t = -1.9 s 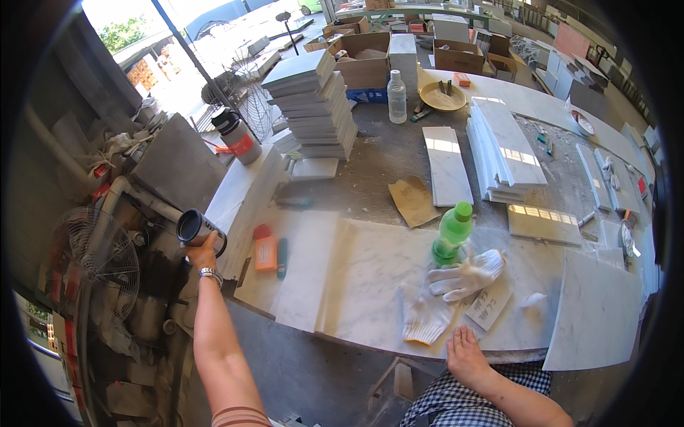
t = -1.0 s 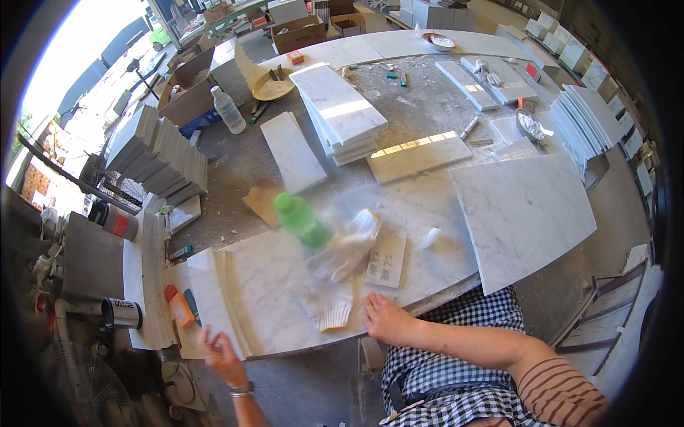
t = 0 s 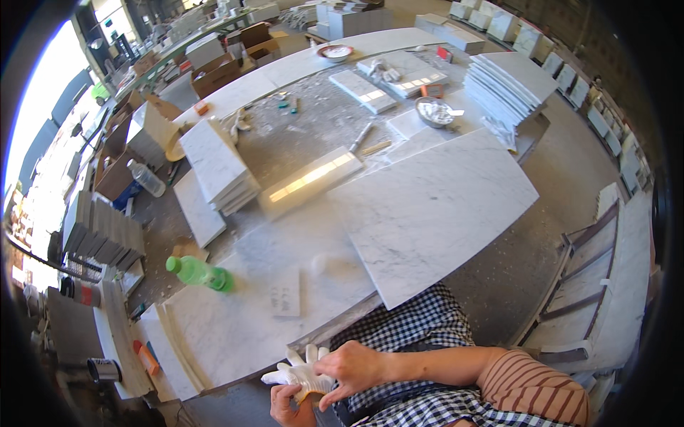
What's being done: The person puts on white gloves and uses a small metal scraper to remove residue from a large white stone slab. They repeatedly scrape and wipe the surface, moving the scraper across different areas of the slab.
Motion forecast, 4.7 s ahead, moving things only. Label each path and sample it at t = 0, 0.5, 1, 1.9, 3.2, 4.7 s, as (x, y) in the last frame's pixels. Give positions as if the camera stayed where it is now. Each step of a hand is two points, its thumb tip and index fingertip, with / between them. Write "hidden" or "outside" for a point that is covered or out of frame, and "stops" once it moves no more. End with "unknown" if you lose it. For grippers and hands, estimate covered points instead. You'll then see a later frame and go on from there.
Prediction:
white knit work glove: (302, 374) (332, 345) (320, 344) (259, 322) hidden hidden
white knit work glove: (322, 328) (402, 354) (380, 366) hidden (416, 309) (408, 278)
left hand: (306, 393)/(299, 389) (349, 353)/(346, 348) (329, 339)/(321, 328) (221, 309)/(240, 270) (362, 332)/(371, 327) (413, 316)/(409, 311)
right hand: (321, 405)/(322, 373) (333, 378)/(332, 369) (300, 398)/(293, 391) (297, 392)/(287, 384) (372, 340)/(362, 325) (406, 286)/(405, 274)

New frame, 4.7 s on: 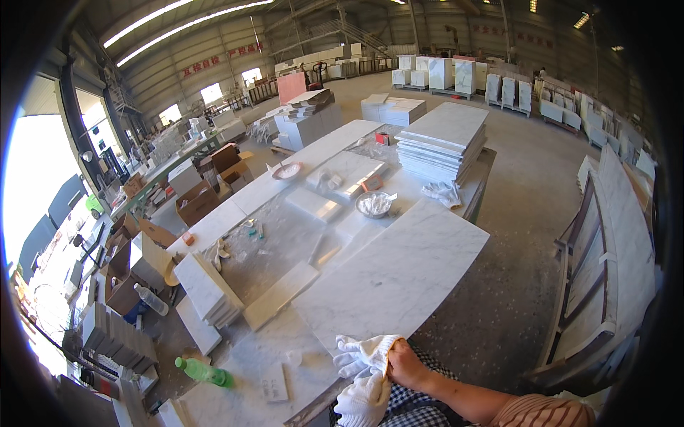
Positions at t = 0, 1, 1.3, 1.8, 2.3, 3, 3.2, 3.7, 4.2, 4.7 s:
left hand: (385, 383)/(381, 380) (402, 386)/(395, 388) (406, 390)/(398, 393) (407, 395)/(399, 397) (411, 399)/(401, 403) (366, 394)/(379, 384) (368, 387)/(380, 383) (373, 385)/(384, 383) (379, 379)/(388, 381) (385, 377)/(392, 382)
right hand: (375, 360)/(372, 351) (370, 348)/(362, 344) (370, 351)/(349, 354) (360, 341)/(331, 343) (370, 329)/(339, 353) (401, 316)/(325, 361) (365, 361)/(303, 419) (369, 371)/outside (343, 393)/outside (321, 408)/outside

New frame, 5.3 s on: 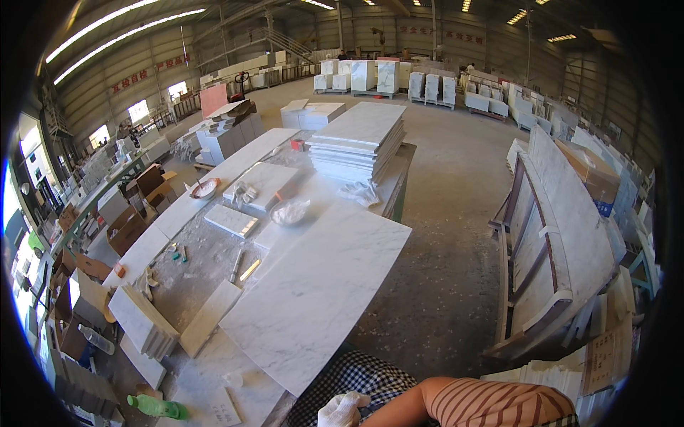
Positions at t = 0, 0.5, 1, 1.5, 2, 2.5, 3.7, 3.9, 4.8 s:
small metal scraper blade: (305, 204) (305, 204) (305, 204) (305, 204) (305, 204) hidden hidden hidden (313, 340)
small white glue bottle: (233, 379) (233, 379) (233, 379) (233, 379) hidden hidden hidden (259, 327) (255, 324)
left hand: (353, 394)/(362, 400) (377, 409)/(384, 403) (381, 401)/(386, 402) (300, 412)/(291, 407) (247, 391)/(215, 390) (239, 393)/(230, 388) (274, 342)/(262, 338) (271, 357)/(248, 349) (332, 353)/(336, 356)
right hand: outside outside outside (308, 408)/(310, 414) (309, 408)/(292, 370) (364, 248)/(381, 227) (310, 207)/(312, 210) (314, 201)/(313, 200) (343, 346)/(331, 332)

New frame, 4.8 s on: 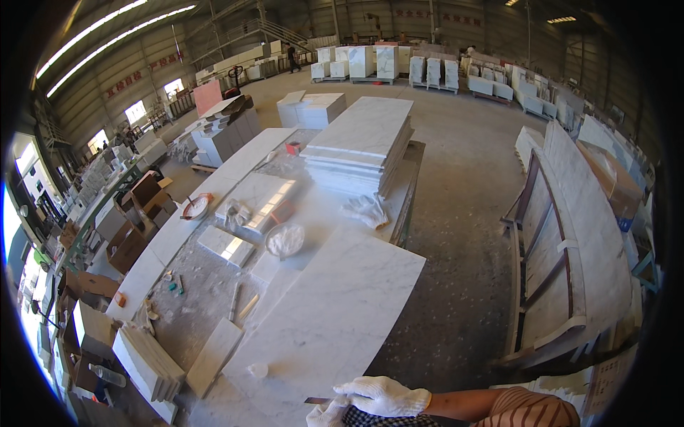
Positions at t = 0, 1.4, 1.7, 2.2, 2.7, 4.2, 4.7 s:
small metal scraper blade: (318, 400) (335, 398) (350, 357) (309, 260) (296, 240) (426, 282) (431, 309)
small white glue bottle: (258, 370) (258, 370) (258, 370) (257, 370) (257, 370) (387, 405) (399, 411)
left hand: (339, 399)/(343, 400) (282, 405)/(283, 402) (273, 393)/(241, 389) (274, 373)/(261, 369) (276, 378)/(272, 375) (404, 406)/(391, 395) (413, 416)/(399, 402)
right hand: (350, 398)/(337, 387) (360, 406)/(348, 384) (365, 365)/(360, 366) (323, 267)/(321, 261) (308, 241)/(307, 246) (443, 289)/(438, 282) (449, 317)/(443, 309)

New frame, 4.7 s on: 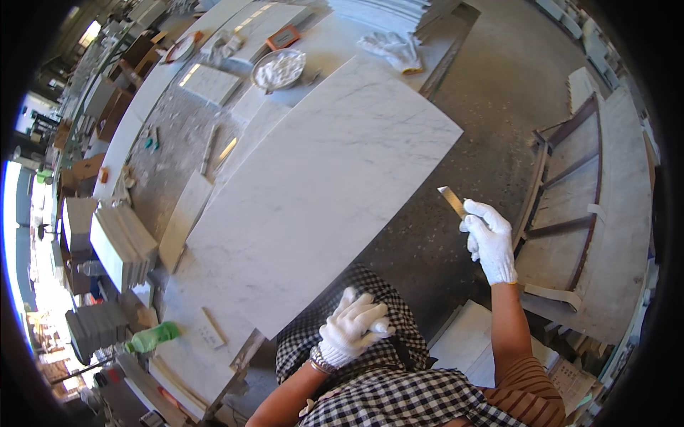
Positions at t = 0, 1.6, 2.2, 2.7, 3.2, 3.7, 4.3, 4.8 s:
small metal scraper blade: (453, 202) (416, 236) (395, 246) (409, 237) (418, 226) (415, 220) (399, 237) (407, 246)
small white glue bottle: (379, 327) (357, 349) (312, 334) (332, 317) (361, 294) (333, 279) (247, 268) (270, 280)
left hand: (392, 332)/(382, 309) (367, 352)/(358, 329) (333, 334)/(311, 328) (353, 318)/(335, 307) (379, 297)/(367, 282) (345, 279)/(334, 268) (268, 268)/(266, 267) (295, 278)/(291, 279)
right hand: (469, 219)/(465, 205) (432, 253)/(428, 238) (412, 263)/(408, 249) (426, 255)/(422, 241) (435, 244)/(431, 229) (430, 237)/(427, 222) (417, 254)/(412, 240) (424, 264)/(419, 249)

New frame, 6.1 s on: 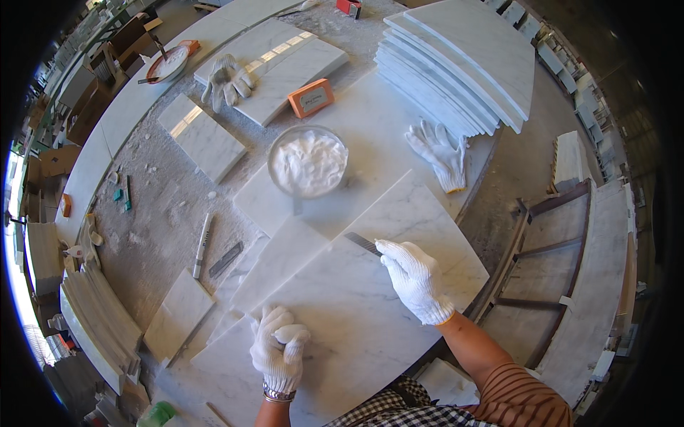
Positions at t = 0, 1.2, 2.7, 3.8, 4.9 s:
small metal scraper blade: (362, 243) (343, 257) (362, 245) (367, 230) (337, 194)
small white glue bottle: (269, 318) (316, 300) (324, 270) (219, 331) (206, 388)
left hand: (306, 332)/(299, 329) (324, 307)/(306, 302) (329, 276)/(311, 290) (225, 332)/(218, 328) (252, 382)/(218, 383)
right hand: (386, 261)/(380, 246) (361, 287)/(355, 268) (376, 277)/(378, 252) (378, 261)/(381, 236) (363, 220)/(357, 201)

